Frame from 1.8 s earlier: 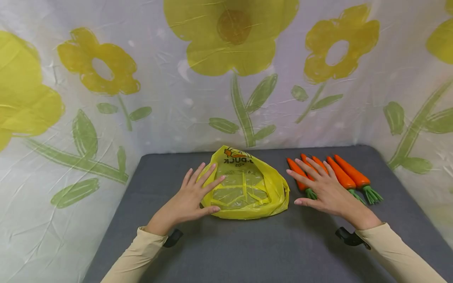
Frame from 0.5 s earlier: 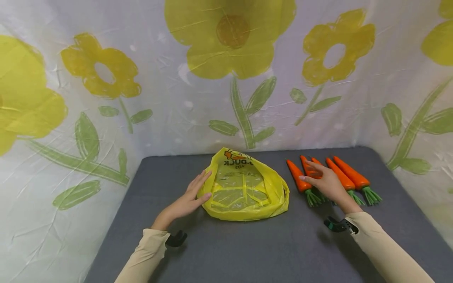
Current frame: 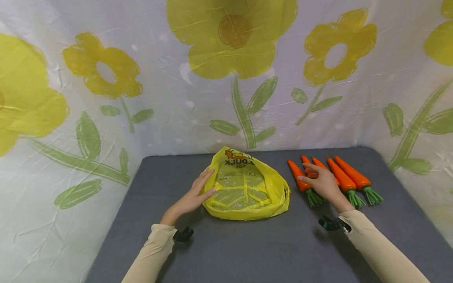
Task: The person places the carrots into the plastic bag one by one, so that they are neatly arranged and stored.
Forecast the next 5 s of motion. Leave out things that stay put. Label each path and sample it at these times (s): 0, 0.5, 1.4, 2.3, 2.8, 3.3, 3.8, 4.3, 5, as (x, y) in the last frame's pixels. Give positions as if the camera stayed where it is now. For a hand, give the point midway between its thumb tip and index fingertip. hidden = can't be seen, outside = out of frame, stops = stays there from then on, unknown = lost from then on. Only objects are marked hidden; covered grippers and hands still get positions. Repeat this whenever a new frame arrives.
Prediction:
orange toy carrot: (301, 179) (298, 179) (295, 179) (294, 171) (287, 170) (278, 172) (270, 176) (262, 183) (254, 183)
right hand: (296, 170) (293, 173) (291, 178) (290, 170) (283, 169) (275, 170) (268, 175) (259, 181) (251, 182)

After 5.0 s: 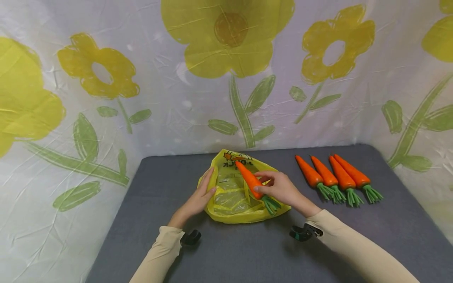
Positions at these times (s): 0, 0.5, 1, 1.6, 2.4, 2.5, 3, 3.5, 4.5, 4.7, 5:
orange toy carrot: (253, 183) (249, 182) (244, 183) (236, 186) (224, 201) (224, 201) (228, 195) (223, 194) (220, 196) (222, 195) (227, 192)
right hand: (250, 182) (246, 180) (240, 178) (232, 180) (219, 189) (218, 192) (221, 189) (217, 187) (213, 188) (219, 188) (232, 187)

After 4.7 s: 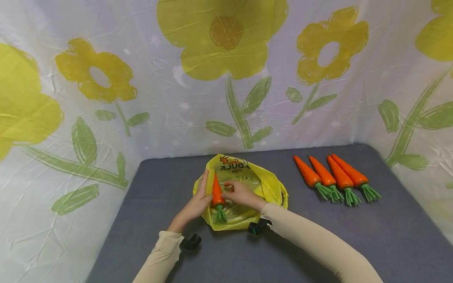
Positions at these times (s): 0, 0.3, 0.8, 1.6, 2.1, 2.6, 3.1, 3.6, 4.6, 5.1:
orange toy carrot: (218, 195) (225, 189) stops
orange toy carrot: (310, 176) (310, 176) (310, 176) (310, 176) (310, 176) (305, 177) (305, 174) (304, 174) (304, 173) (298, 168)
left hand: (205, 181) (206, 181) (209, 183) (208, 182) (208, 179) (212, 175) (213, 173) (213, 174) (209, 177) (210, 177)
right hand: (218, 189) (231, 188) (273, 170) (305, 167) (303, 169) (301, 170) (299, 173) (300, 173) (299, 173) (295, 168)

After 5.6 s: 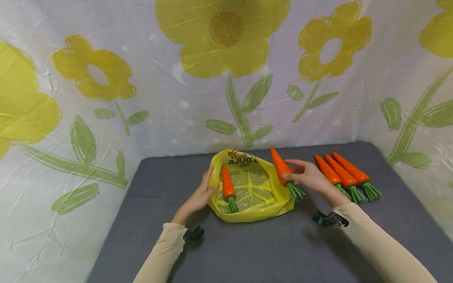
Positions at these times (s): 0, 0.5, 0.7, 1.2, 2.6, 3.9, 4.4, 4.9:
orange toy carrot: (284, 171) (268, 180) (262, 181) (254, 183) (235, 187) stops
right hand: (279, 168) (263, 175) (257, 177) (249, 180) (232, 187) stops

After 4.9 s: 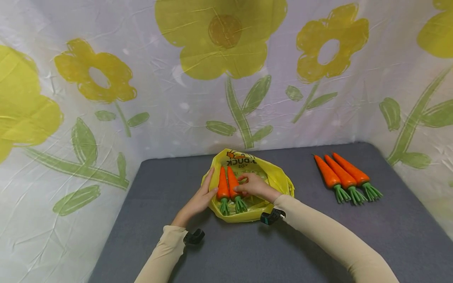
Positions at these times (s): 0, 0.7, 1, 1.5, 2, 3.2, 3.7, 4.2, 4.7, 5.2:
right hand: (231, 184) (236, 180) (240, 178) (255, 171) (283, 161) (324, 165) (325, 169) (320, 172) stops

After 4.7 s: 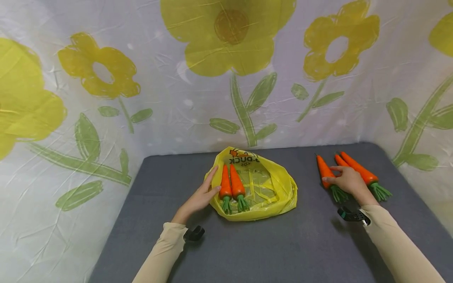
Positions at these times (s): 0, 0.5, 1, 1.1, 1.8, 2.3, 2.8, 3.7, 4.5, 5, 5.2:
orange toy carrot: (327, 175) (327, 174) (327, 175) (327, 175) (313, 173) (299, 173) (285, 179) (272, 182) (253, 182) (250, 181) (247, 183)
right hand: (322, 173) (321, 172) (322, 173) (321, 173) (307, 170) (293, 171) (281, 176) (267, 178) (249, 178) (248, 180) (247, 184)

